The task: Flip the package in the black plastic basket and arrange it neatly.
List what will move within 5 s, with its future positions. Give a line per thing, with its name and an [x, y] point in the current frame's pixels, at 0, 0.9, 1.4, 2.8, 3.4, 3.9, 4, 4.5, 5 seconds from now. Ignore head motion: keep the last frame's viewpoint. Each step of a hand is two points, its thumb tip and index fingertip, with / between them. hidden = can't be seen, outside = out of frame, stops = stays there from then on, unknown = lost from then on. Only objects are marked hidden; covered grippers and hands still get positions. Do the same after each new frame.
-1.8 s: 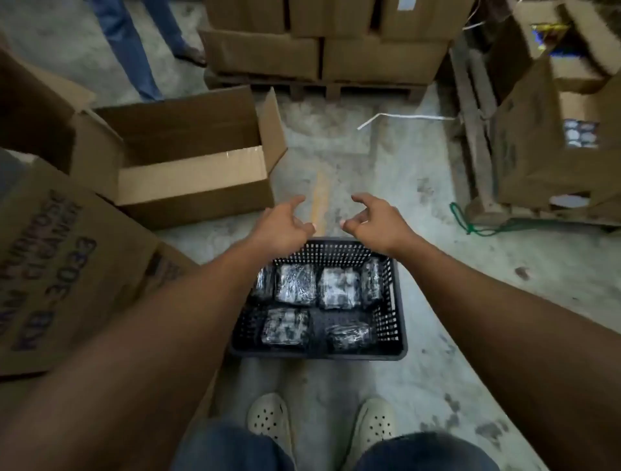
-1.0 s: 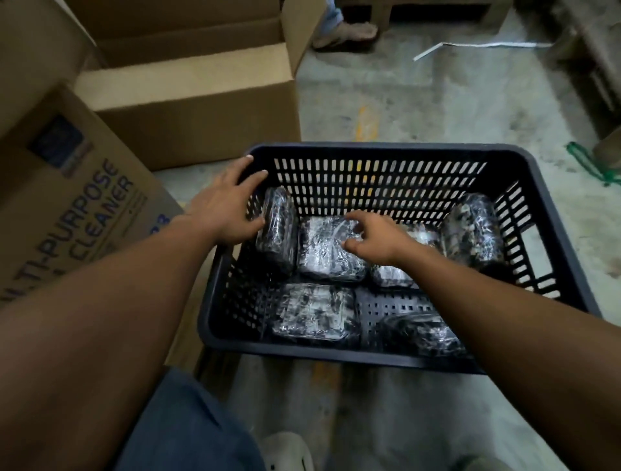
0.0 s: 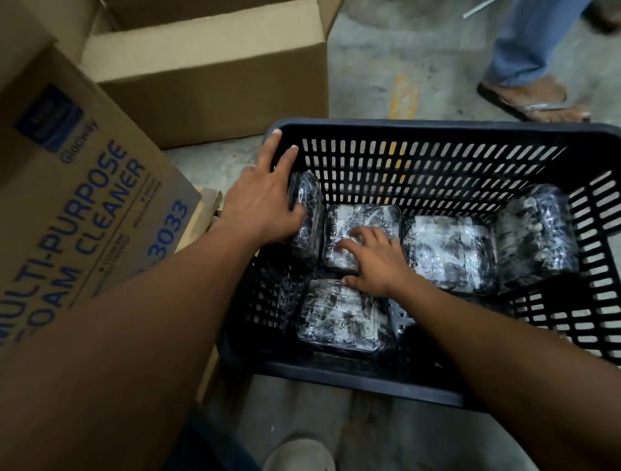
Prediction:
black plastic-wrapped package with white label: [361, 236] [357, 230] [369, 214] [354, 240] [363, 266] [363, 266] [363, 266] [363, 266] hidden
black plastic-wrapped package with white label: [306, 218] [306, 218] [306, 218] [306, 218] [341, 220] [402, 176] [401, 188] [391, 214] [376, 226]
left hand: [303, 204]/[292, 142] [300, 203]/[291, 146] [302, 204]/[295, 145] [288, 160]/[271, 123] [292, 169]/[286, 127] [369, 180]/[349, 138] [361, 188]/[356, 131] [362, 197]/[369, 148] [298, 204]/[276, 147]
right hand: [340, 282]/[335, 246] [353, 257]/[336, 247] [386, 216]/[378, 182] [368, 231]/[385, 206] [370, 222]/[368, 180] [456, 200]/[457, 139] [461, 177]/[458, 137] [416, 225]/[432, 190] [387, 221]/[411, 194]

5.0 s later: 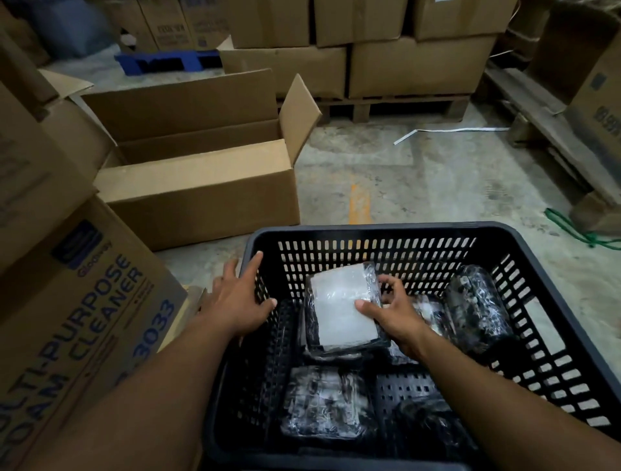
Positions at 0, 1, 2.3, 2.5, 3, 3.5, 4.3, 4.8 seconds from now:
black plastic-wrapped package with white label: [344, 310] [306, 318] [282, 336] [282, 336] [282, 336] [282, 336] [282, 336] hidden
black plastic-wrapped package with white label: [328, 404] [328, 404] [338, 364] [342, 313] [342, 292] [326, 292] [326, 300] [300, 310]
left hand: [276, 296]/[257, 249] [271, 295]/[259, 246] [274, 297]/[267, 247] [323, 292]/[303, 266] [320, 266]/[301, 244] [307, 258]/[292, 249] [267, 273]/[260, 242] [273, 296]/[264, 246]
right hand: [354, 304]/[371, 279] [335, 349]/[342, 327] [346, 336]/[344, 316] [365, 272]/[366, 261] [363, 272]/[366, 241] [356, 282]/[366, 277] [344, 284]/[363, 260] [313, 293]/[338, 275]

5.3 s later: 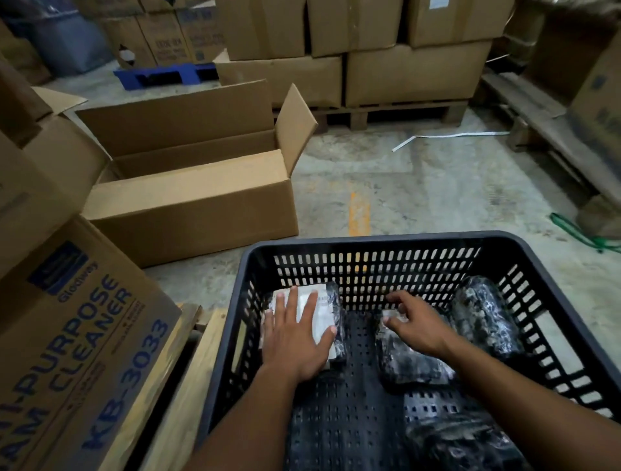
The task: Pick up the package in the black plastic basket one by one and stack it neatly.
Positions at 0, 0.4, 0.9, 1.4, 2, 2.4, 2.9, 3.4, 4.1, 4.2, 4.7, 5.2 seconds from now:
black plastic-wrapped package with white label: [415, 352] [421, 336] [424, 328] [449, 345] [428, 313] [419, 336] [414, 345] [440, 406] [393, 334] [391, 336] [414, 357] [489, 464]
black plastic-wrapped package with white label: [487, 319] [487, 319] [487, 319] [487, 319] [487, 319] [487, 319] [487, 319] [487, 319] [487, 319] [487, 319] [487, 319] [489, 340]
left hand: [332, 322]/[314, 287] [329, 325]/[314, 287] [330, 323]/[313, 285] [346, 326]/[329, 290] [381, 304]/[348, 276] [368, 289]/[347, 274] [374, 297]/[341, 282] [380, 316]/[368, 288] [327, 325]/[310, 291] [327, 326]/[312, 291] [328, 322]/[313, 289] [343, 321]/[322, 291]
right hand: [383, 317]/[385, 299] [358, 362]/[362, 328] [395, 341]/[376, 326] [435, 329]/[435, 309] [449, 300]/[441, 258] [420, 305]/[428, 290] [405, 301]/[421, 261] [411, 320]/[407, 283] [402, 325]/[410, 298] [402, 339]/[415, 305] [403, 319]/[407, 296] [470, 322]/[470, 295]

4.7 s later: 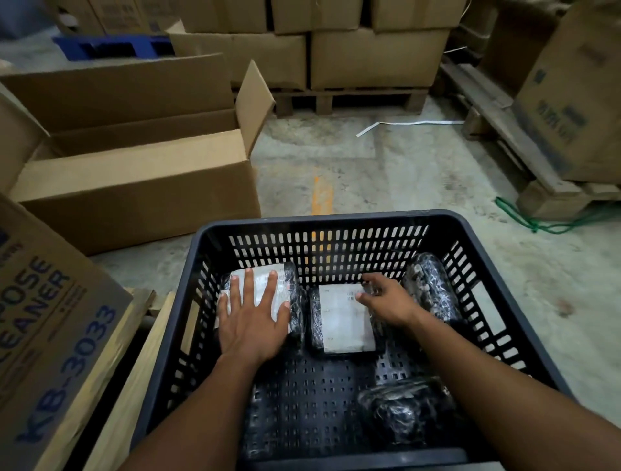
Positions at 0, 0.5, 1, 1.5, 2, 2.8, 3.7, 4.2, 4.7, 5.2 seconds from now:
black plastic-wrapped package with white label: [345, 318] [378, 390] [378, 390] [378, 390] [378, 390] [378, 390] [378, 390] hidden hidden hidden
black plastic-wrapped package with white label: [434, 289] [430, 309] [415, 305] [381, 300] [372, 302] [369, 313] [343, 301] [331, 305] [358, 366] [358, 366]
black plastic-wrapped package with white label: [406, 410] [406, 410] [406, 410] [406, 410] [406, 410] [406, 410] [406, 410] [406, 410] [406, 410] [399, 376]
left hand: [284, 300]/[270, 269] [299, 298]/[279, 271] [301, 302]/[281, 270] [368, 345]/[345, 268] [341, 287]/[328, 274] [335, 267]/[321, 255] [287, 304]/[270, 271] [286, 303]/[270, 269] [294, 300]/[273, 273] [298, 296]/[277, 279]
right hand: [357, 295]/[362, 274] [416, 295]/[417, 270] [403, 307]/[400, 273] [402, 260]/[396, 255] [382, 256]/[383, 252] [376, 270]/[374, 248] [362, 288]/[372, 273] [346, 301]/[364, 279] [424, 402]/[396, 373] [401, 367]/[384, 329]

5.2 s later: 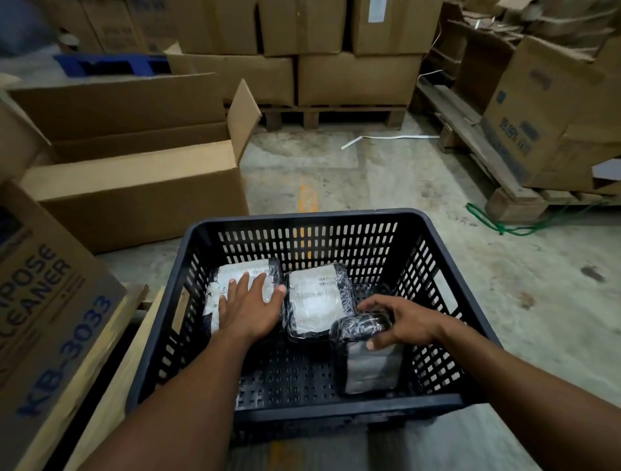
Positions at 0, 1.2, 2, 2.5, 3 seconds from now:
black plastic-wrapped package with white label: [369, 353] [335, 279] [344, 283] [313, 287] [312, 282]
left hand: [279, 284]/[262, 271] [313, 263]/[299, 255] [266, 288]/[247, 264] [267, 291]/[252, 263] [256, 285]/[254, 253]
right hand: [370, 344]/[357, 313] [358, 264]/[360, 252] [357, 276]/[369, 257] [326, 284]/[349, 262] [325, 257]/[324, 218]

